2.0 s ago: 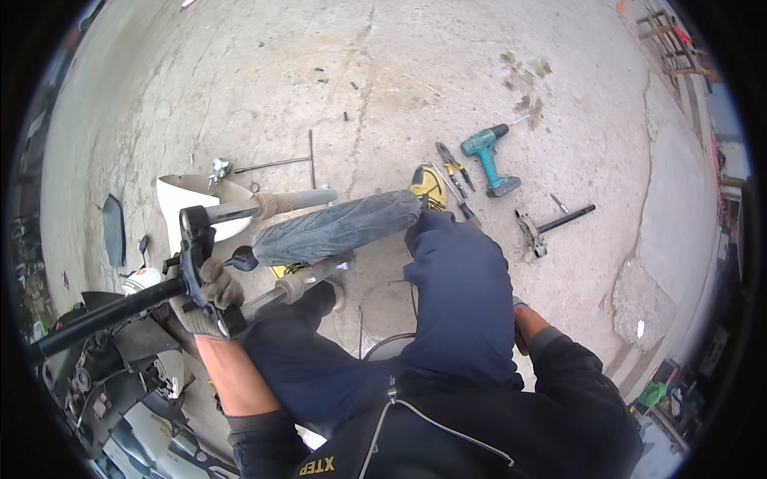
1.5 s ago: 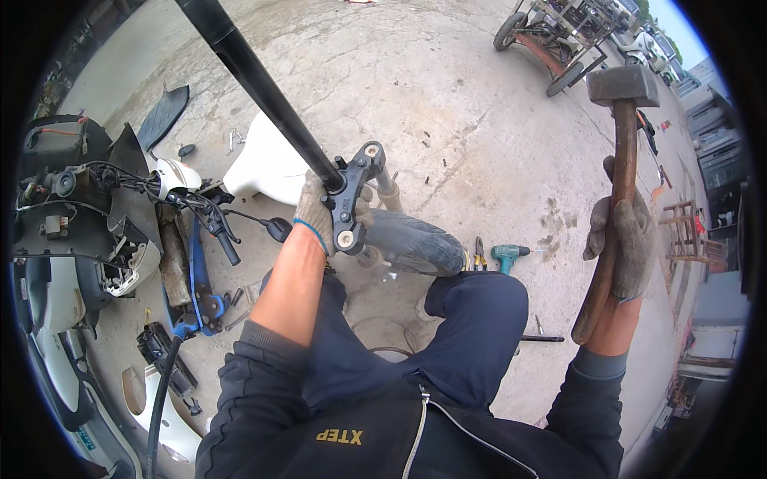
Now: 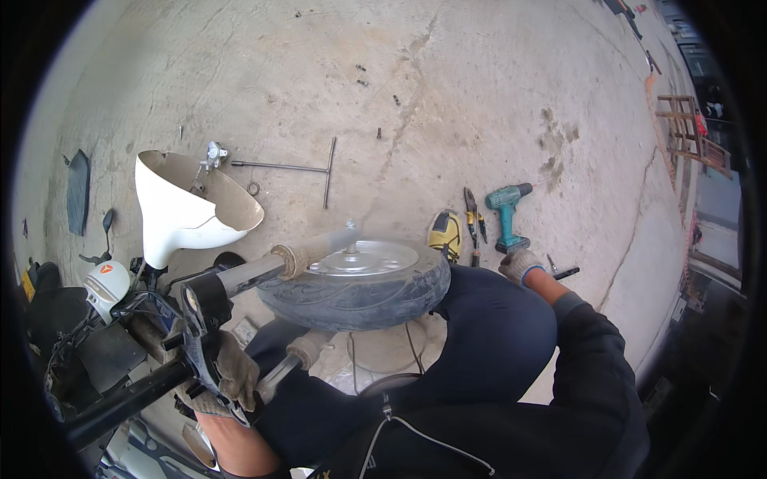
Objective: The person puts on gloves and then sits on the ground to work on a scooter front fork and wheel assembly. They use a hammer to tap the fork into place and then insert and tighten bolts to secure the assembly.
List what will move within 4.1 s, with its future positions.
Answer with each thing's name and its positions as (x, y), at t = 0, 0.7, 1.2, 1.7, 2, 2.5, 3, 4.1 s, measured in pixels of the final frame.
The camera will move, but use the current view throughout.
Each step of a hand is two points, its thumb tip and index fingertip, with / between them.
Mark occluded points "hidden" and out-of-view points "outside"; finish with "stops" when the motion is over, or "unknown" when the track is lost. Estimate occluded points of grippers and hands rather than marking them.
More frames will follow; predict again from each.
small dark bolt: (361, 68) (361, 68) (361, 63) (363, 66) (352, 102) (352, 102) (349, 103) (380, 377)
small dark bolt: (362, 83) (362, 83) (359, 62) (361, 64) (384, 94) hidden hidden hidden
small dark bolt: (397, 101) (385, 81) hidden hidden hidden hidden hidden hidden
small dark bolt: (379, 133) (379, 133) (379, 133) (379, 133) (379, 133) (375, 111) hidden hidden
right hand: (500, 265)/(504, 263) (387, 90)/(389, 83) (365, 67)/(364, 61) (374, 73)/(366, 70) (384, 94)/(379, 102) (373, 121)/(381, 117) (355, 109)/(358, 111) (415, 310)/(382, 313)

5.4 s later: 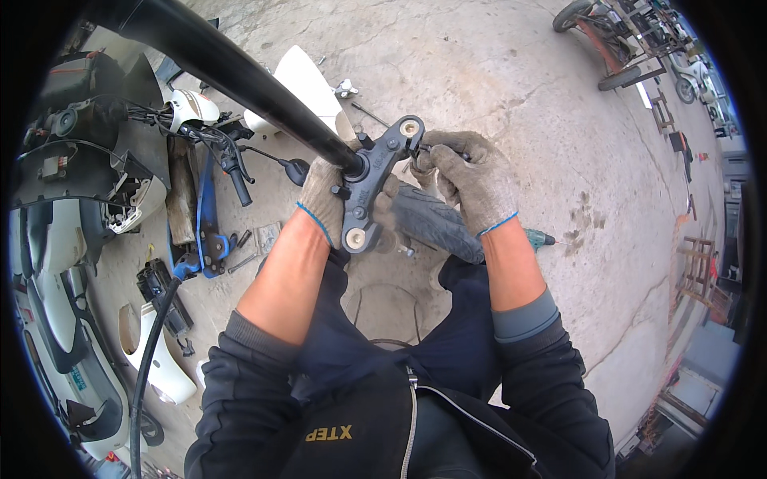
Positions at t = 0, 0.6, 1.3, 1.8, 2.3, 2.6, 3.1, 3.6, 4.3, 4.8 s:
scooter front fork and wheel assembly: (374, 182) (377, 176) (377, 179) (379, 177) (379, 178) (379, 177) (379, 176) (378, 175) (387, 171) (391, 169)
left hand: (351, 134)/(395, 150) (357, 132)/(397, 150) (352, 133)/(396, 147) (353, 133)/(395, 148) (355, 135)/(397, 151) (354, 134)/(394, 151) (356, 135)/(397, 151) (357, 132)/(396, 151) (363, 127)/(403, 153) (372, 126)/(409, 149)
right hand: (436, 149)/(431, 141) (424, 152)/(431, 144) (425, 151)/(424, 159) (428, 153)/(432, 146) (425, 145)/(422, 164) (433, 142)/(435, 159) (427, 143)/(423, 158) (423, 150)/(426, 154) (430, 145)/(438, 151) (442, 138)/(443, 151)

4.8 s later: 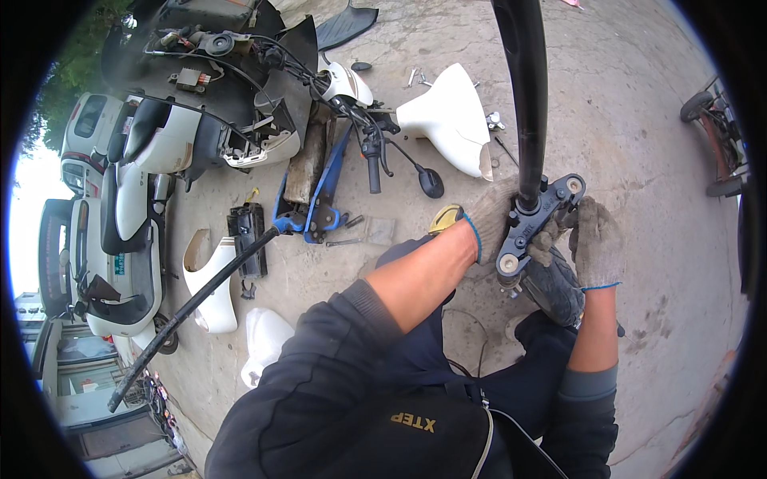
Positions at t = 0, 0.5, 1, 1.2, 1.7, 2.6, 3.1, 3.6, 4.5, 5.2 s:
scooter front fork and wheel assembly: (536, 218) (532, 216) (532, 217) (530, 215) (526, 213) (525, 214) (521, 213) (520, 212) (521, 215) (524, 216)
left hand: (532, 174)/(556, 206) (528, 170)/(555, 204) (526, 171)/(554, 197) (524, 170)/(556, 196) (519, 168)/(551, 197) (517, 170)/(550, 196) (511, 170)/(545, 192) (513, 169)/(549, 191) (513, 169)/(547, 196) (517, 171)/(549, 199)
right hand: (581, 206)/(576, 217) (584, 200)/(576, 213) (571, 202)/(575, 208) (579, 200)/(572, 214) (574, 197)/(566, 211) (573, 202)/(565, 216) (590, 222)/(582, 204) (586, 213)/(574, 200) (578, 216)/(564, 205) (567, 219)/(571, 208)

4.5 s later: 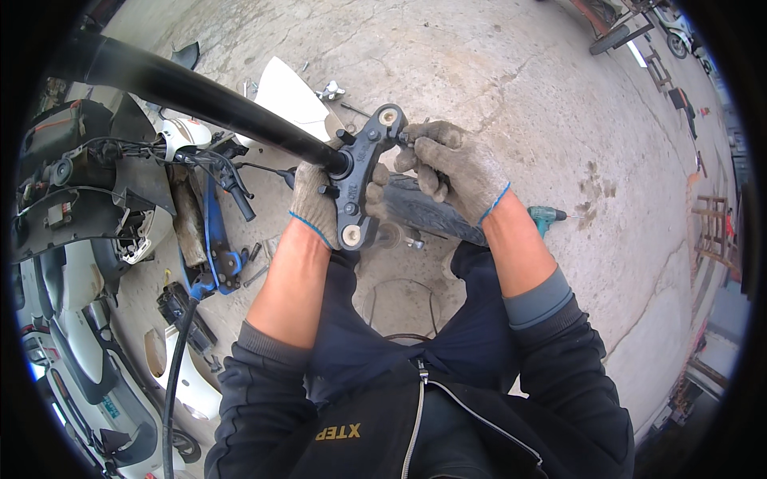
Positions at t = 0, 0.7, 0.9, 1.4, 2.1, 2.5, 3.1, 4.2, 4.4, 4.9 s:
left hand: (331, 135)/(379, 141) (334, 135)/(381, 143) (337, 132)/(380, 143) (338, 132)/(386, 138) (340, 133)/(382, 143) (342, 133)/(391, 140) (345, 132)/(389, 146) (339, 130)/(388, 136) stops
right hand: (421, 142)/(406, 138) (413, 151)/(414, 137) (416, 149)/(414, 138) (422, 149)/(429, 137) (412, 148)/(419, 138) (416, 149)/(423, 138) (417, 144)/(425, 133) (416, 146)/(424, 135) stops

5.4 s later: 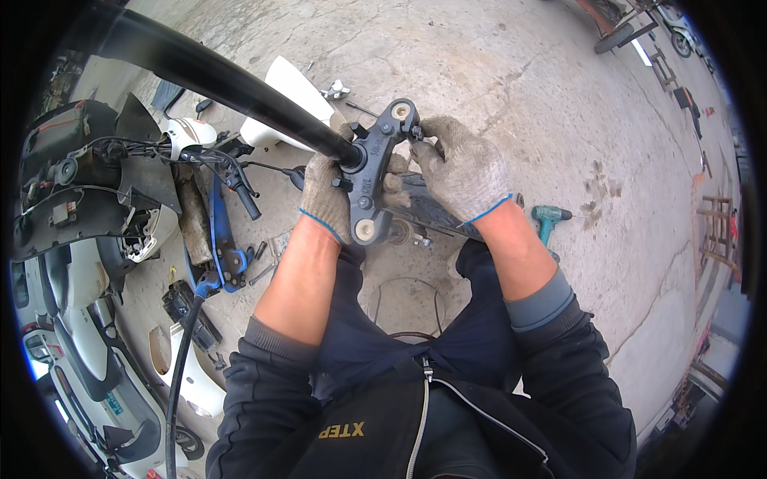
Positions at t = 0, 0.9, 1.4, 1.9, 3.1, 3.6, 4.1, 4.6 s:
right hand: (419, 140)/(426, 132) (419, 146)/(426, 135) (419, 145)/(425, 132) (418, 149)/(426, 133) (444, 148)/(427, 142) (407, 207)/(390, 176) (392, 214)/(395, 170) (408, 215)/(405, 195)

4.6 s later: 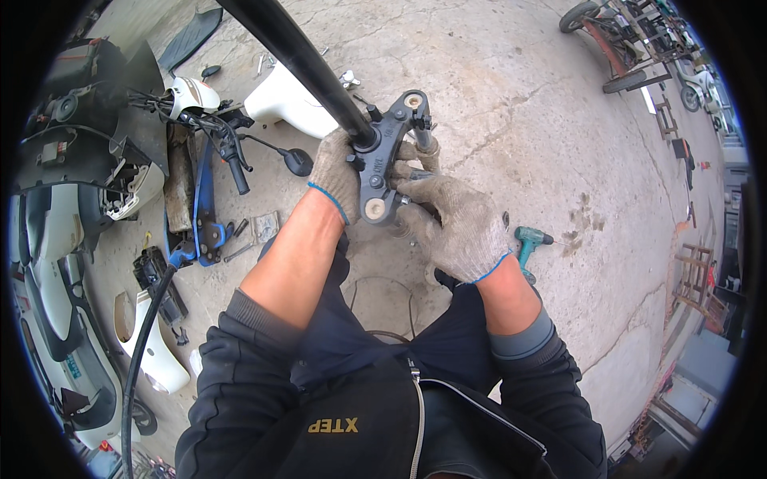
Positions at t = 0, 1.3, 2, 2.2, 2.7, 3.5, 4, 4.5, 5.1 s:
scooter front fork and wheel assembly: (382, 153) (393, 156) stops
left hand: (362, 114)/(405, 129) (376, 109)/(411, 127) (375, 113)/(410, 131) (376, 115)/(410, 133) (378, 115)/(410, 131) (379, 113)/(412, 132) (377, 115)/(412, 129) stops
right hand: (411, 210)/(411, 190) (406, 202)/(412, 210) (417, 199)/(421, 205) (412, 200)/(417, 205) (418, 199)/(425, 203) (419, 198)/(425, 207) (413, 199)/(421, 200) (410, 200)/(416, 199) (422, 204)/(417, 192)

